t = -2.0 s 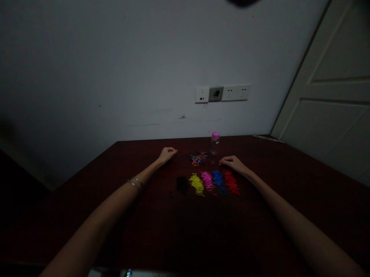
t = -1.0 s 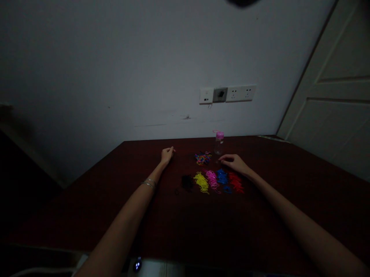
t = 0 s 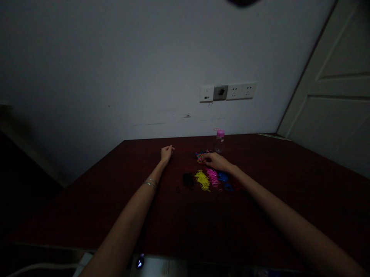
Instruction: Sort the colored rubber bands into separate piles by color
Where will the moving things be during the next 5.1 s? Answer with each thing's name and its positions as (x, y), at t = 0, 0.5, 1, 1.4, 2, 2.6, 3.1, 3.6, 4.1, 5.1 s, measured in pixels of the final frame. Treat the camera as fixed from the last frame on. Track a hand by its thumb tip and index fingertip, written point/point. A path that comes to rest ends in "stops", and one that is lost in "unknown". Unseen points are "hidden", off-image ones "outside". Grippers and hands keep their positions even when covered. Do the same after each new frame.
red rubber band: (203, 160) (204, 159) (229, 163) (231, 165) hidden hidden hidden hidden hidden hidden
black rubber band: hidden hidden hidden hidden hidden (195, 156) (194, 156) (187, 156) (187, 169) hidden
left hand: (172, 144)/(174, 150) (172, 145)/(174, 150) (172, 145)/(174, 150) (175, 147)/(176, 151) (192, 158)/(193, 156) (194, 157)/(194, 157) (193, 157)/(192, 158) (185, 157)/(185, 157) (182, 172)/(182, 171) (176, 153)/(175, 154)
right hand: (206, 163)/(201, 163) (209, 161)/(203, 161) (233, 163)/(229, 162) (237, 160)/(234, 160) stops

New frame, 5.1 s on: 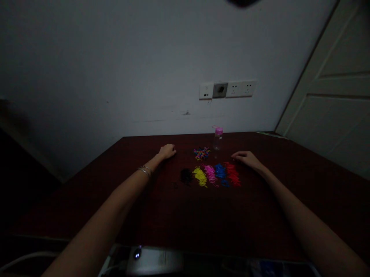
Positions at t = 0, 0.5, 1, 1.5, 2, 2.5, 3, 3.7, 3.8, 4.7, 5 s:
blue rubber band: hidden hidden hidden (206, 152) (207, 152) (209, 151) (212, 147) (219, 164) (219, 166) hidden hidden
left hand: (175, 151)/(174, 151) (176, 150)/(174, 151) (175, 150)/(173, 150) (175, 151)/(173, 151) (175, 150)/(174, 151) (175, 151)/(173, 151) (175, 151)/(174, 151) (171, 149)/(171, 150) (169, 148)/(170, 149) (197, 159)/(196, 159) (198, 160)/(198, 161)
right hand: (234, 157)/(231, 158) (232, 156)/(229, 157) (211, 153)/(210, 149) (206, 153)/(206, 152) (209, 153)/(208, 152) (211, 152)/(210, 152) (214, 148)/(213, 148) (225, 165)/(219, 165) (224, 164)/(219, 163) (231, 153)/(229, 155) (231, 153)/(229, 155)

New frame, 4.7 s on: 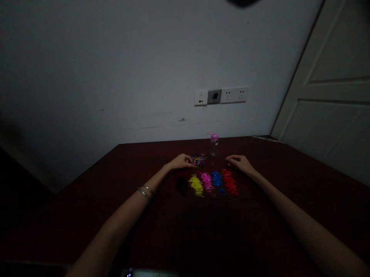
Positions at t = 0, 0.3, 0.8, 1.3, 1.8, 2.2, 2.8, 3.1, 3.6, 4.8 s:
yellow rubber band: (195, 166) (195, 165) (196, 163) (194, 176) (194, 176) hidden hidden hidden hidden hidden
red rubber band: hidden hidden hidden hidden hidden hidden hidden (207, 162) (209, 163) (225, 170)
left hand: (194, 167)/(193, 166) (195, 167)/(196, 168) (196, 164)/(195, 164) (193, 176)/(193, 176) (193, 167)/(193, 168) (180, 149)/(181, 154) (178, 149)/(180, 154) (178, 151)/(181, 155) (178, 151)/(181, 156) (183, 155)/(183, 157)
right hand: (228, 159)/(226, 161) (228, 159)/(226, 161) (229, 160)/(226, 160) (229, 160)/(227, 161) (229, 160)/(227, 161) (228, 161)/(226, 161) (217, 162)/(216, 162) (207, 163)/(209, 163) (211, 163)/(210, 164) (228, 161)/(229, 167)

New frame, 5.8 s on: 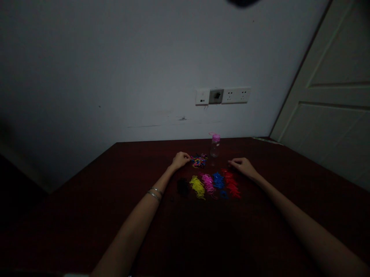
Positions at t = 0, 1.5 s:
yellow rubber band: (191, 159) (193, 177)
left hand: (190, 160)/(190, 159) (191, 175)/(191, 174)

